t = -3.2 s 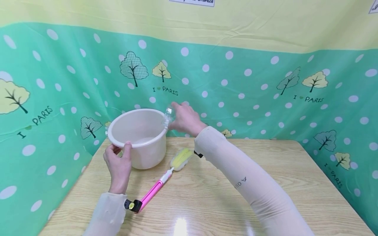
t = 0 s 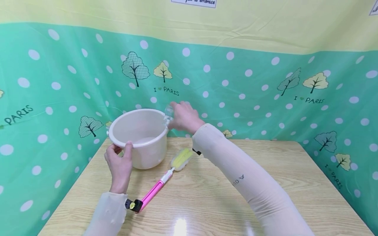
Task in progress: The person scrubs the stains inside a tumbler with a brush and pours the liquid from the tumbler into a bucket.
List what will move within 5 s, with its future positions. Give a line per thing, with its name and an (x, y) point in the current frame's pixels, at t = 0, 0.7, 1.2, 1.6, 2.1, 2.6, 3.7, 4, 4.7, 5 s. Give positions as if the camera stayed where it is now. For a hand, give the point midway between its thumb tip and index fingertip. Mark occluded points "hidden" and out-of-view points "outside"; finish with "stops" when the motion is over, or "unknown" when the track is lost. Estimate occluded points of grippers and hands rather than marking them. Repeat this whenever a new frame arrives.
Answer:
clear glass tumbler: (170, 115) (170, 115) (169, 115) (169, 115) (168, 115) (167, 115) (164, 116) stops
right hand: (167, 116) (167, 116) (167, 116) (166, 116) (166, 115) (165, 116) (162, 115) stops

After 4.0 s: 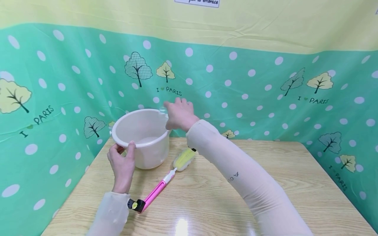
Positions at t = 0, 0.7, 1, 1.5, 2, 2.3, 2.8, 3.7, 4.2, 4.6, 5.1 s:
clear glass tumbler: (165, 116) (164, 116) (165, 116) (167, 116) (170, 117) (172, 116) (175, 118) (182, 122) (185, 125) (188, 128) (193, 131)
right hand: (164, 115) (162, 115) (163, 115) (165, 116) (166, 117) (168, 116) (172, 118) (180, 124) (184, 128) (187, 131) (192, 134)

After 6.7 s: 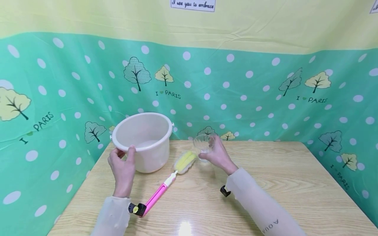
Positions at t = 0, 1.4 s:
clear glass tumbler: (204, 147) (205, 156)

